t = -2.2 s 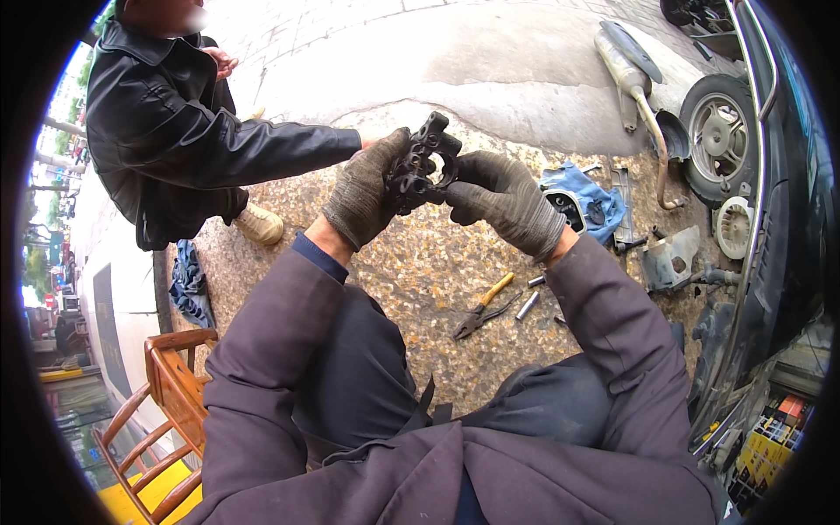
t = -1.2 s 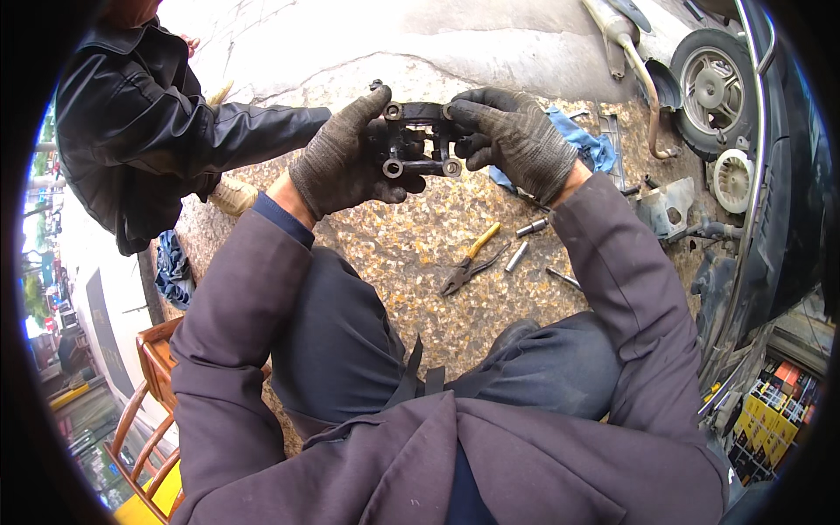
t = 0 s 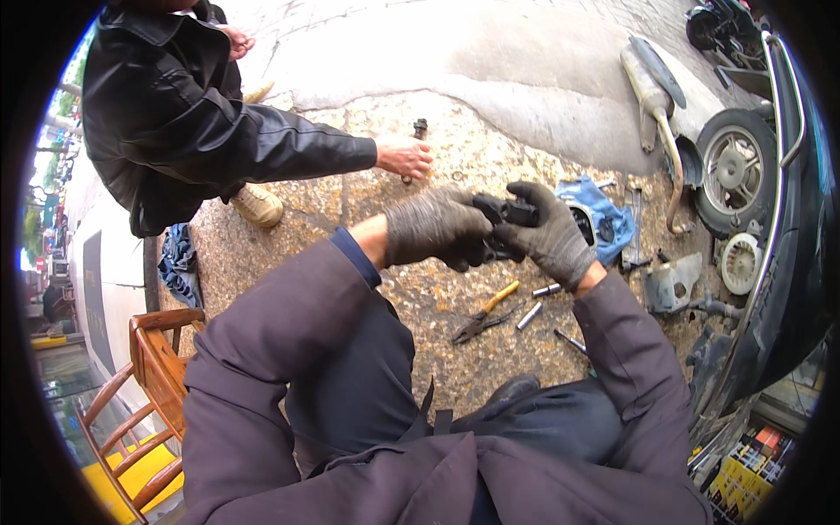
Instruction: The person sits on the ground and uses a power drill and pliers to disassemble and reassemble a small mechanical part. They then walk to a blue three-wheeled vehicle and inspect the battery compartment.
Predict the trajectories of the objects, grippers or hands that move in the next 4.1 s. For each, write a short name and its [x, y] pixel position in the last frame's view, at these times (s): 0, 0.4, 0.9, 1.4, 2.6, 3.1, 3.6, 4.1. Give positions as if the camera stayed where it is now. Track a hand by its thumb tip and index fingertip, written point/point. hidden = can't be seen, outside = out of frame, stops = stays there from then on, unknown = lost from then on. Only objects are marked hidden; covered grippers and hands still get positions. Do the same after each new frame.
black metal rocker arm holder: [503, 220] [490, 219] [496, 216] [499, 223] [496, 229] [494, 232] [496, 231] [493, 241]
left hand: [492, 230]/[502, 228] [458, 210]/[482, 216] [465, 201]/[482, 222] [478, 221]/[496, 224] [480, 230]/[489, 236] [486, 214]/[477, 224] [488, 202]/[477, 214] [485, 206]/[481, 214]
right hand: [493, 234]/[507, 193] [514, 225]/[509, 179] [524, 227]/[513, 190] [495, 233]/[509, 194] [500, 246]/[500, 212] [499, 250]/[496, 213] [499, 251]/[495, 205] [498, 260]/[487, 220]

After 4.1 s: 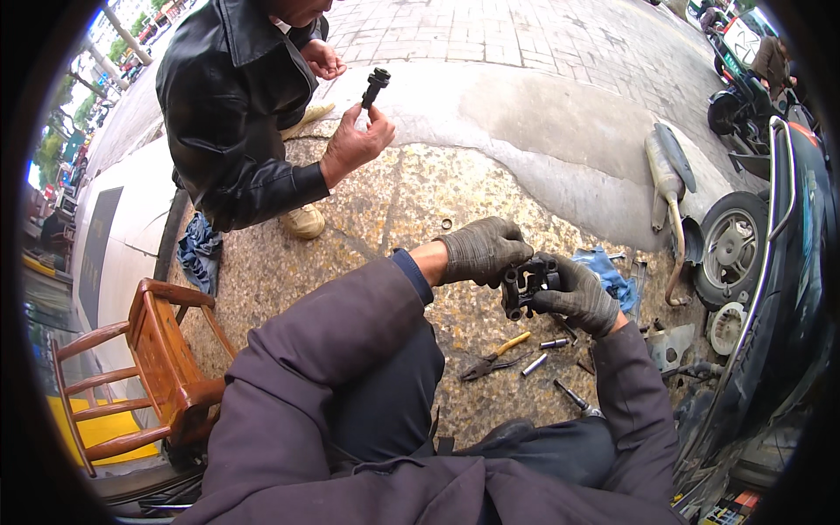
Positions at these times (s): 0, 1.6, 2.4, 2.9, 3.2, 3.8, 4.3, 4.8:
black metal rocker arm holder: [530, 283] [539, 300] [536, 282] [545, 259] [537, 258] [537, 263] [521, 257] [510, 239]
left hand: [530, 254]/[522, 262] [541, 289]/[524, 276] [518, 356]/[512, 329] [531, 285]/[521, 258] [530, 258]/[531, 258] [525, 265]/[530, 268] [521, 251]/[527, 246] [488, 244]/[503, 241]
right hand: [534, 298]/[526, 267] [549, 308]/[535, 287] [551, 281]/[536, 273] [563, 272]/[542, 251] [566, 291]/[552, 250] [570, 291]/[560, 249] [566, 286]/[561, 266] [550, 396]/[550, 394]

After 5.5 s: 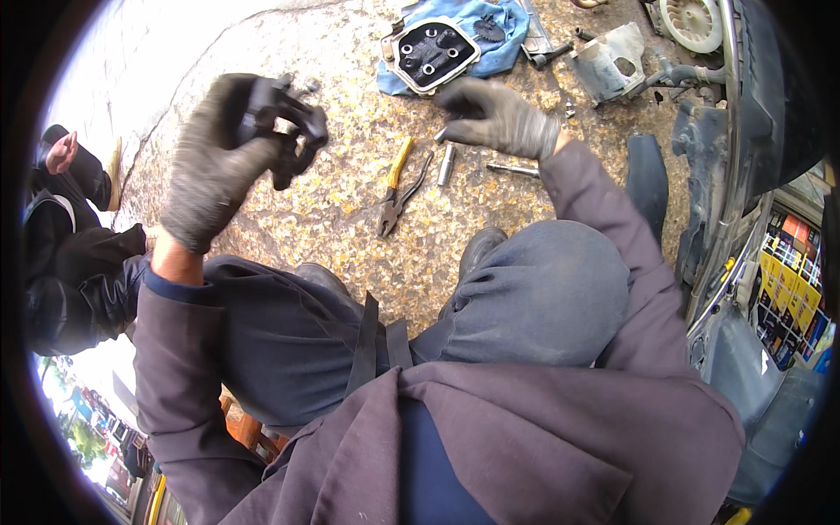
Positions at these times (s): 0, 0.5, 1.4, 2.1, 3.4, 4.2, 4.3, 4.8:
black metal rocker arm holder: [283, 127] [428, 126] [545, 79] [541, 83] [536, 95] [199, 67] [190, 69] [238, 57]
left hand: [271, 136]/[273, 92] [339, 171]/[332, 101] [301, 135]/[292, 85] [287, 138]/[279, 91] [329, 124]/[308, 89] [187, 88]/[243, 66] [188, 88]/[244, 66] [228, 91]/[261, 52]
right hand: [440, 134]/[442, 107] [442, 132]/[439, 108] [535, 89]/[556, 83] [536, 93]/[553, 85] [535, 93]/[542, 83] [228, 43]/[243, 18] [223, 57]/[237, 27] [271, 62]/[284, 40]

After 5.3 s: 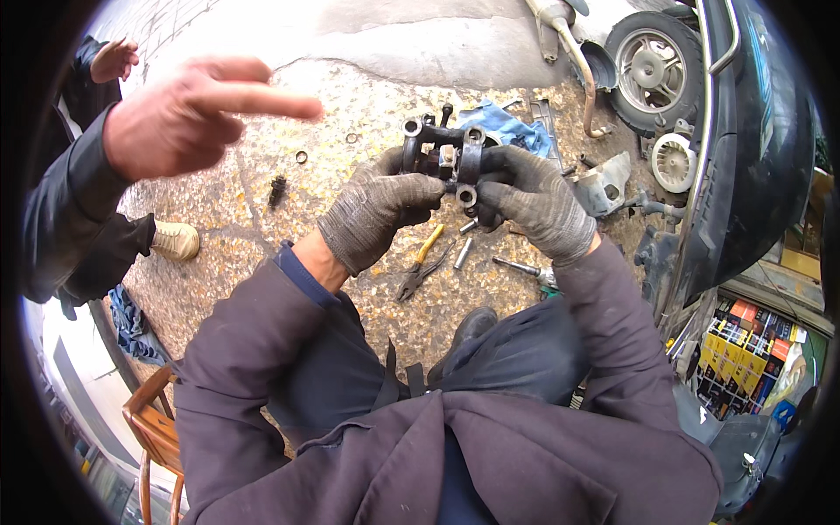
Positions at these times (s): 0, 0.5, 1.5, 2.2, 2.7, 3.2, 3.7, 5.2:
black metal rocker arm holder: [445, 157] [455, 163] [477, 173] [474, 175] [511, 207] [561, 294] [530, 299] [482, 348]
left hand: [438, 186]/[441, 159] [441, 188]/[457, 178] [471, 206]/[482, 170] [441, 165]/[477, 172] [491, 180]/[524, 195] [558, 304]/[568, 292] [531, 311]/[539, 302] [481, 357]/[486, 351]
right hand: [481, 190]/[470, 169] [491, 199]/[483, 180] [489, 217]/[509, 147] [492, 196]/[496, 153] [519, 248]/[547, 180] [542, 339]/[593, 284] [555, 370]/[581, 347] [563, 370]/[556, 365]

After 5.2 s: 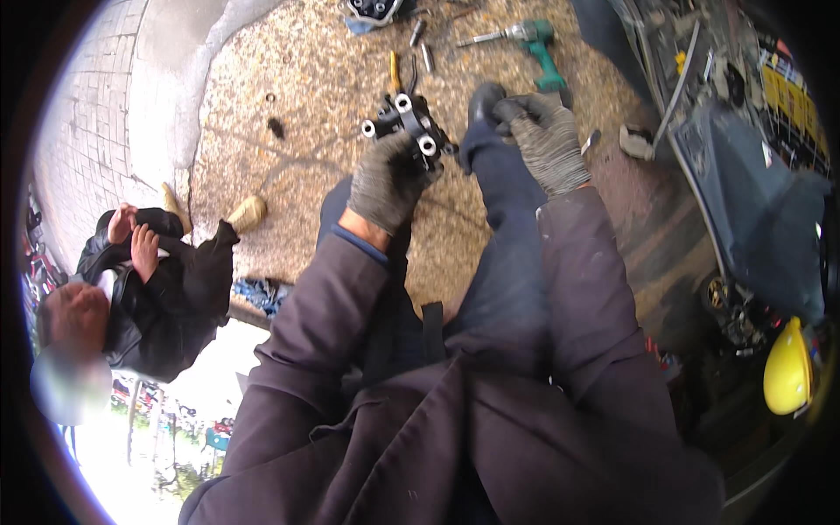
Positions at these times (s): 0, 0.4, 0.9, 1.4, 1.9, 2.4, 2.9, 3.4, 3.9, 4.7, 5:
black metal rocker arm holder: [408, 129] [428, 274] [662, 374] [667, 394] [672, 387] [673, 397] [642, 414] [610, 432] [597, 426] [596, 422] [596, 429]
left hand: [408, 135]/[419, 127] [439, 300]/[445, 280] [631, 386]/[637, 382] [660, 400]/[659, 392] [676, 386]/[668, 387] [672, 399]/[668, 396] [642, 415]/[637, 413] [607, 434]/[600, 432] [599, 428]/[595, 425] [600, 423]/[595, 420] [600, 431]/[595, 426]
right hand: [501, 110]/[501, 108] [568, 328]/[564, 321] [593, 372]/[588, 364] [585, 396]/[580, 391] [592, 388]/[587, 385] [617, 387]/[610, 383] [595, 435]/[591, 433] [575, 490]/[572, 491] [560, 501]/[557, 502] [554, 499]/[557, 499] [556, 490]/[558, 487]

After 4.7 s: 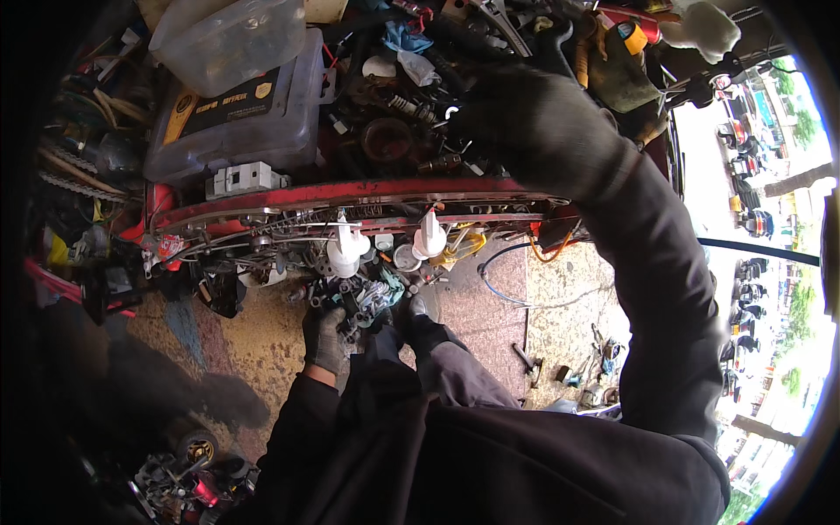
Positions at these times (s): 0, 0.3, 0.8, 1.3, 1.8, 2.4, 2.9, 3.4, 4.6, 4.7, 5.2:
black metal rocker arm holder: [341, 301] [341, 302] [348, 305] [344, 321] [362, 312] [555, 346] [630, 373] [659, 362] [687, 346] [687, 345] [685, 354]
small thin bolt: hidden hidden hidden hidden hidden [575, 367] [635, 393] [658, 373] [678, 355] [679, 355] hidden
left hand: [340, 311]/[333, 293] [342, 313]/[325, 290] [352, 315]/[351, 289] [351, 329]/[352, 301] [383, 328]/[380, 304] [551, 359]/[555, 332] [632, 377]/[631, 367] [659, 365]/[660, 360] [689, 349]/[686, 346] [688, 349]/[685, 346] [687, 356]/[683, 354]
right hand: [498, 120]/[466, 106] [455, 133]/[423, 136] [459, 124]/[441, 98] [438, 119]/[425, 90] [504, 96]/[496, 77] [577, 374]/[581, 366] [634, 399]/[638, 395] [655, 379]/[655, 378] [678, 359]/[674, 361] [680, 359]/[676, 360] [682, 365]/[678, 367]

